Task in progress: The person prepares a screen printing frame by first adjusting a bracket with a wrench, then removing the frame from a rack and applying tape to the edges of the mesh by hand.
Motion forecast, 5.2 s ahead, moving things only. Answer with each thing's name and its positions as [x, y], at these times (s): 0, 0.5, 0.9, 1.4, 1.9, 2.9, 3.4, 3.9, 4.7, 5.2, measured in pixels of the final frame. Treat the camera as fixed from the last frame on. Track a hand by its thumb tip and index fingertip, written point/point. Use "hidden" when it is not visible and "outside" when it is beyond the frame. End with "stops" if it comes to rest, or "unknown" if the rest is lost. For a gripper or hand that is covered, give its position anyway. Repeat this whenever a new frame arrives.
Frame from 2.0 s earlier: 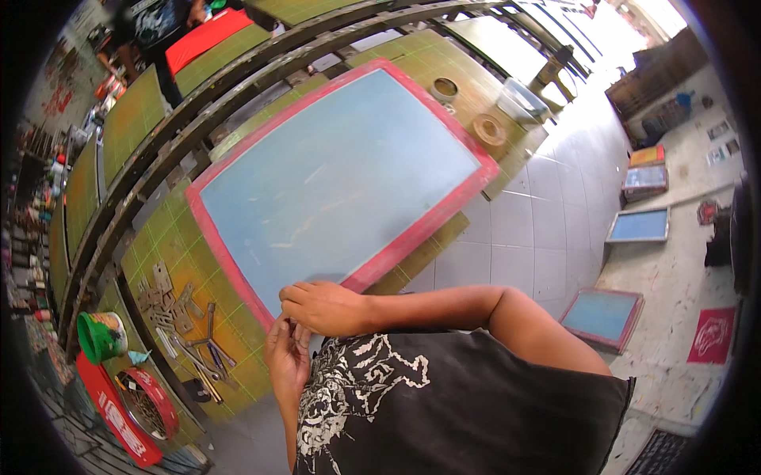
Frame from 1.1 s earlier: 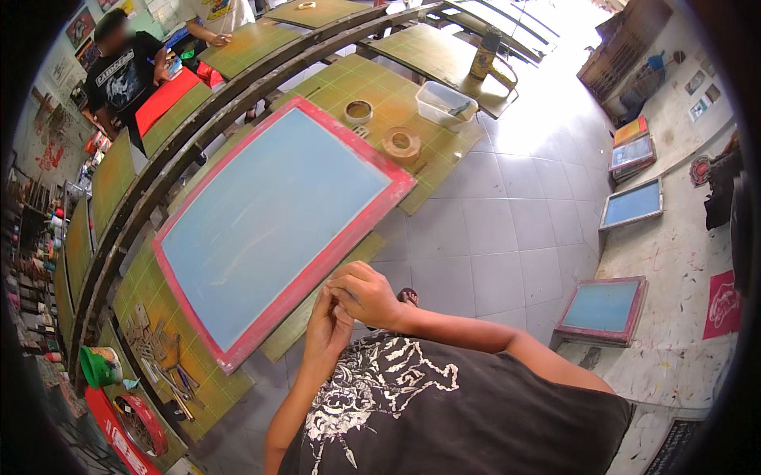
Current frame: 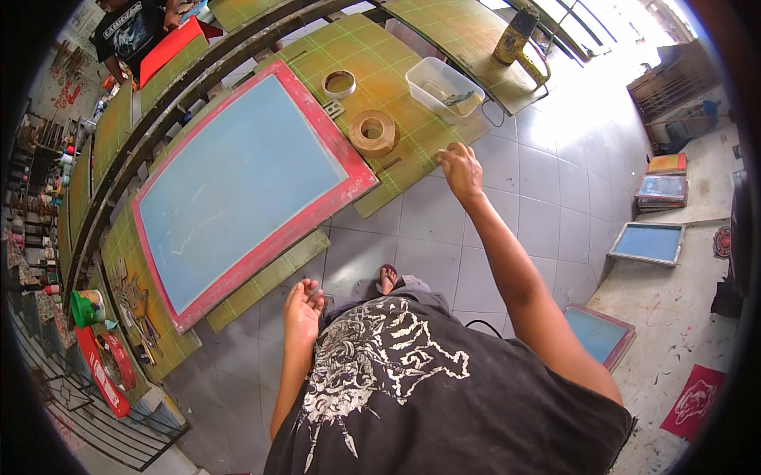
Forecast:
yellow-green sponge: [457, 100] [457, 100] [457, 100] [457, 100] [448, 99] [444, 89] [442, 87] [439, 84] [450, 77] [454, 70]
left hand: [298, 285]/[305, 283] [288, 298]/[299, 296] [287, 307]/[298, 306] [286, 322]/[295, 319] [293, 341]/[302, 339] [293, 339]/[303, 337] [297, 341]/[306, 339] [295, 339]/[306, 337] [297, 349]/[309, 347] [296, 352]/[307, 350]
right hand: [441, 162]/[441, 153] [447, 161]/[447, 154] [446, 158]/[454, 142] [452, 101]/[456, 86] [452, 111]/[444, 105] [437, 85]/[449, 87] [438, 84]/[447, 87] [434, 85]/[444, 82] [448, 80]/[453, 76] [446, 79]/[464, 65]

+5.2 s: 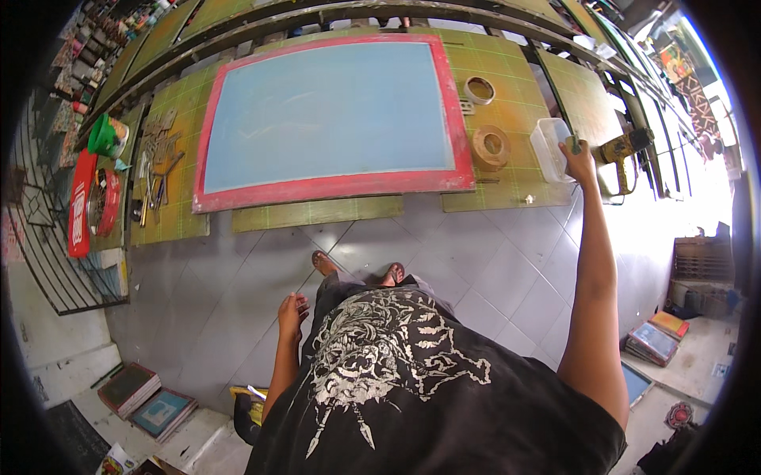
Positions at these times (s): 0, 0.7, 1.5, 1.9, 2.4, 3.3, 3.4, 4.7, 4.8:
yellow-green sponge: [574, 142] [467, 167] [350, 173] [244, 186] [288, 176] [400, 164] [467, 167] [273, 211] [313, 216]
left hand: [292, 293]/[301, 296] [190, 224]/[185, 213] [204, 211]/[204, 192] [204, 210]/[205, 191] [207, 208]/[205, 188] [203, 207]/[209, 193] [202, 206]/[207, 193] [217, 217]/[208, 187] [219, 221]/[207, 187]
right hand: [561, 145]/[579, 143] [459, 170]/[475, 161] [342, 182]/[354, 172] [239, 201]/[247, 188] [287, 187]/[295, 174] [396, 174]/[405, 168] [465, 172]/[475, 166] [280, 205]/[276, 198] [327, 215]/[321, 204]

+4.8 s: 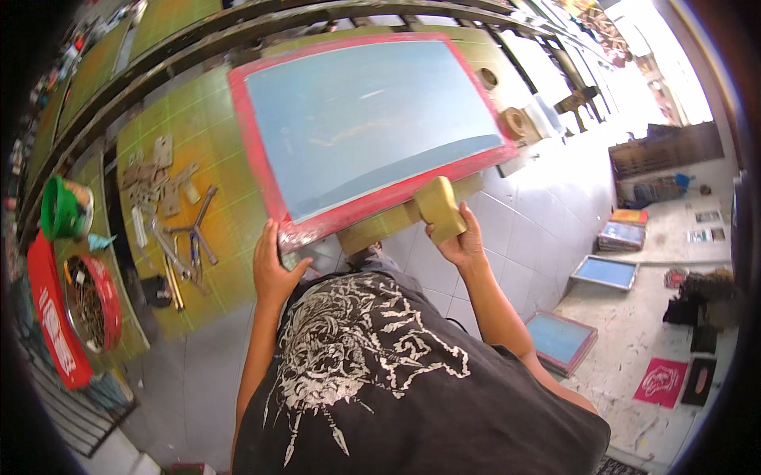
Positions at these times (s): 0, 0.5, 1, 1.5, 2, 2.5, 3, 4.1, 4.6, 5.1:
yellow-green sponge: [439, 209] [535, 171] [443, 65] [243, 77] [337, 63] [449, 53] [439, 54] [257, 81] [337, 57] [442, 48]
left hand: [307, 256]/[277, 221] [277, 239]/[253, 218] [267, 237]/[252, 227] [282, 239]/[271, 224] [288, 244]/[276, 231] stops
right hand: [461, 203]/[442, 196] [551, 169]/[540, 162] [453, 68]/[452, 58] [247, 85]/[249, 80] [343, 60]/[344, 59] [444, 49]/[447, 56] [431, 50]/[433, 53] [260, 90]/[263, 87] [343, 54]/[343, 54] [444, 43]/[447, 47]

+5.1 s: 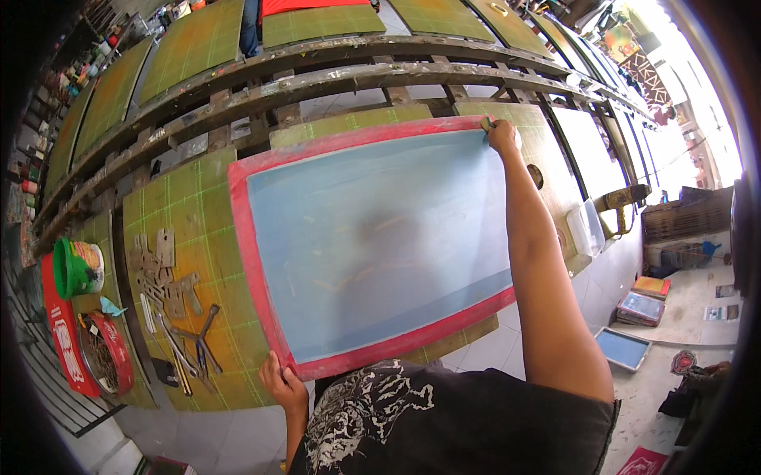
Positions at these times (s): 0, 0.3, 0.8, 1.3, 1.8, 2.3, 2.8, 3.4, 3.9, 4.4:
yellow-green sponge: [487, 126] [419, 136] [249, 176] [529, 131] [604, 225] [591, 238] stops
wide brown tape roll: [560, 243] [560, 243] [560, 243] [560, 243] [560, 243] [560, 243] [549, 248] [566, 240] [582, 263] [509, 330]
left hand: [287, 367]/[274, 351] [292, 365]/[277, 350] [296, 360]/[279, 346] [290, 356]/[275, 342] [259, 354]/[246, 337] [424, 303]/[414, 281] [532, 262]/[539, 247] [562, 237]/[556, 232] [573, 263]/[568, 258] [493, 336]/[486, 323]
right hand: [491, 125]/[494, 129] [411, 137]/[419, 138] [258, 179]/[260, 175] [530, 143]/[535, 131] [601, 236]/[605, 228] [593, 252]/[600, 238] [504, 349]/[494, 354] [554, 314]/[538, 313] [531, 331]/[516, 331] [522, 328]/[524, 304]

